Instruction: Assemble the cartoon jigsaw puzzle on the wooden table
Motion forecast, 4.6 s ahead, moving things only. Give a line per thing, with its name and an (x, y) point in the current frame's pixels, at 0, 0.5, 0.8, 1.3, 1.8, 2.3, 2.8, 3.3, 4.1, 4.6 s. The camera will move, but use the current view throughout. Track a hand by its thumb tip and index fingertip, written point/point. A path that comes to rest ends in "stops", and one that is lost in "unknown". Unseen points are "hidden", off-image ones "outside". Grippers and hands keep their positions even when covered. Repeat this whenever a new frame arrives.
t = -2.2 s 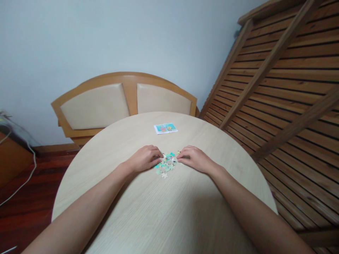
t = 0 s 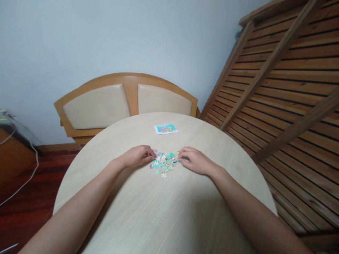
left hand: (153, 158)/(154, 160) (151, 159)/(151, 161) (162, 159)/(167, 157) (161, 159)/(163, 159) (156, 155)/(158, 156) (155, 161)/(155, 160) (156, 163)/(156, 164) (151, 173)/(152, 174) (159, 174)/(166, 170) (162, 169)/(164, 173)
right hand: (180, 160)/(177, 161) (178, 160)/(175, 159) (176, 163)/(175, 162) (180, 157)/(180, 159) (178, 164)/(175, 159) (176, 168)/(171, 161) (177, 169)/(176, 168) (180, 168)/(180, 171) (173, 166)/(173, 167) (179, 158)/(178, 160)

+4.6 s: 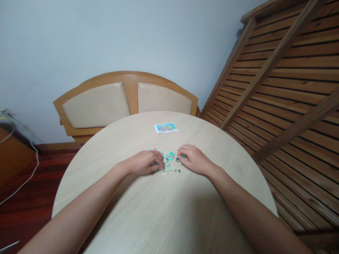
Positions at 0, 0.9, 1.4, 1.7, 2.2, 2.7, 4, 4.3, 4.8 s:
left hand: (162, 168)/(164, 172) (143, 162)/(147, 163) (163, 164)/(164, 164) (161, 160)/(161, 163) (155, 154)/(157, 154) (159, 157)/(160, 158) (157, 155)/(162, 155) (157, 155)/(159, 156) (162, 156)/(167, 154)
right hand: (179, 157)/(178, 159) (178, 164)/(176, 165) (177, 162)/(178, 163) (173, 163)/(168, 159) (173, 163)/(170, 160) (170, 164)/(169, 164) (178, 152)/(179, 151) (180, 152)/(179, 151) (169, 163)/(165, 158)

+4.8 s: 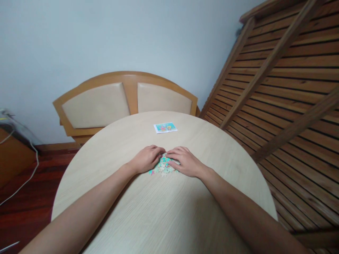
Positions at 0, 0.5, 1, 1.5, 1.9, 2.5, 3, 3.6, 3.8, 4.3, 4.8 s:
left hand: (161, 156)/(166, 154) (162, 156)/(164, 156) (163, 159)/(166, 158) (164, 159)/(166, 163) (162, 158)/(165, 161) (164, 170)/(164, 168) (164, 161)/(163, 163) (164, 168)/(168, 167) (162, 168)/(164, 167) (159, 162)/(159, 165) (158, 161)/(158, 164)
right hand: (168, 163)/(164, 158) (172, 160)/(167, 156) (182, 155)/(173, 155) (184, 153)/(178, 150) (182, 157)/(175, 154) (173, 170)/(170, 166) (175, 169)/(171, 171) (172, 171)/(169, 175) (171, 172)/(170, 174) (173, 163)/(168, 165) (169, 167)/(167, 166)

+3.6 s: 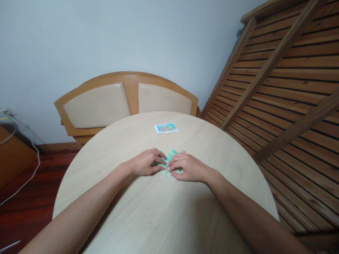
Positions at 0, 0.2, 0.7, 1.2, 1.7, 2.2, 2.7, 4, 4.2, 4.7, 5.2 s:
left hand: (164, 169)/(168, 168) (162, 169)/(164, 168) (159, 162)/(160, 166) (158, 161)/(158, 164) (160, 170)/(161, 170) (160, 174)/(159, 169) (157, 173)/(158, 170) (162, 171)/(167, 170) (163, 170)/(165, 172) (158, 163)/(164, 162) (159, 164)/(166, 165)
right hand: (173, 172)/(169, 176) (171, 173)/(170, 175) (174, 164)/(169, 166) (169, 168)/(167, 167) (170, 172)/(169, 173) (167, 173)/(165, 170) (170, 163)/(172, 165) (173, 167)/(169, 161) (172, 168)/(168, 162) (167, 166)/(165, 163) (166, 185)/(164, 175)

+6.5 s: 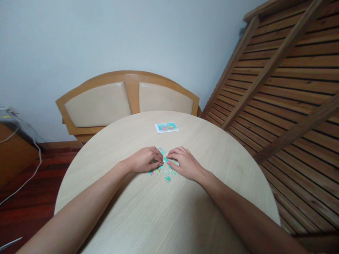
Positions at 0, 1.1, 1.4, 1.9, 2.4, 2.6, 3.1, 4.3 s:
pile of jigsaw puzzle pieces: (165, 166) (164, 164) (164, 163) (164, 163) (166, 164) (167, 165) (168, 162) (167, 146)
left hand: (162, 165)/(163, 168) (154, 156)/(159, 153) (157, 159)/(158, 148) (158, 153)/(159, 144) (165, 171)/(167, 149) (167, 166)/(166, 149) (166, 159)/(164, 147) (165, 148)/(165, 140)
right hand: (168, 162)/(166, 160) (170, 160)/(167, 156) (173, 166)/(168, 156) (161, 186)/(160, 161) (166, 176)/(169, 153) (170, 173)/(172, 151) (161, 183)/(166, 152) (169, 144)/(168, 140)

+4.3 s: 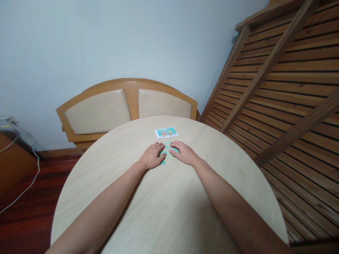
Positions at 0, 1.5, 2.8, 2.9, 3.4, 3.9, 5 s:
left hand: (165, 154)/(165, 146) (165, 159)/(165, 146) (156, 155)/(151, 141) (156, 154)/(151, 142) (161, 156)/(155, 141) (156, 155)/(154, 142) (162, 178)/(161, 164)
right hand: (169, 151)/(168, 146) (171, 157)/(172, 144) (169, 157)/(178, 143) (169, 156)/(177, 142) (162, 159)/(173, 142) (172, 158)/(177, 140) (180, 172)/(183, 153)

